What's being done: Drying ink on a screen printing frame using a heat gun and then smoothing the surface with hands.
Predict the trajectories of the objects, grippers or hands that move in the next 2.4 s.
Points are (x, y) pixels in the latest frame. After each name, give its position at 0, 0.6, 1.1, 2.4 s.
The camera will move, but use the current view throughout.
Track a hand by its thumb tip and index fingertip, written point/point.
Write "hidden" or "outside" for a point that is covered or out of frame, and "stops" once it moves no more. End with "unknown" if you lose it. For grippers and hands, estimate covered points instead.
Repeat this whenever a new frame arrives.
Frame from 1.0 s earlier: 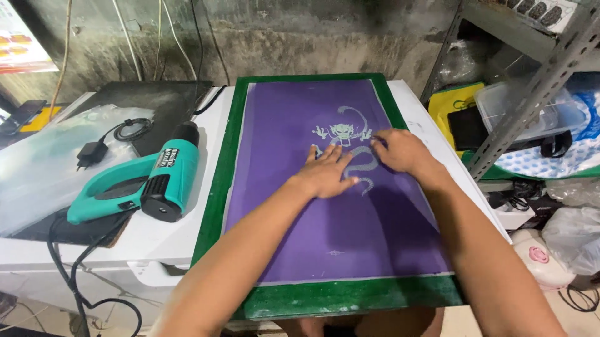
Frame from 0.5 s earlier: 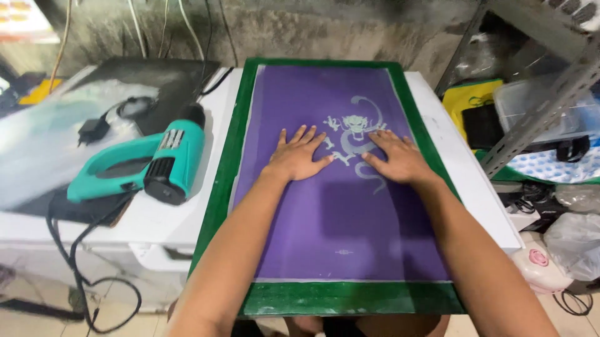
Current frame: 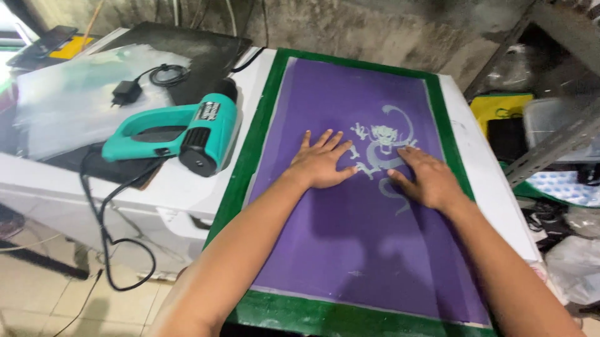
left hand: (356, 168)/(350, 144) (351, 162)/(351, 142) (360, 156)/(361, 131) (367, 171)/(371, 148)
right hand: (390, 172)/(399, 152) (360, 176)/(355, 149) (411, 148)/(427, 133) (378, 165)/(382, 145)

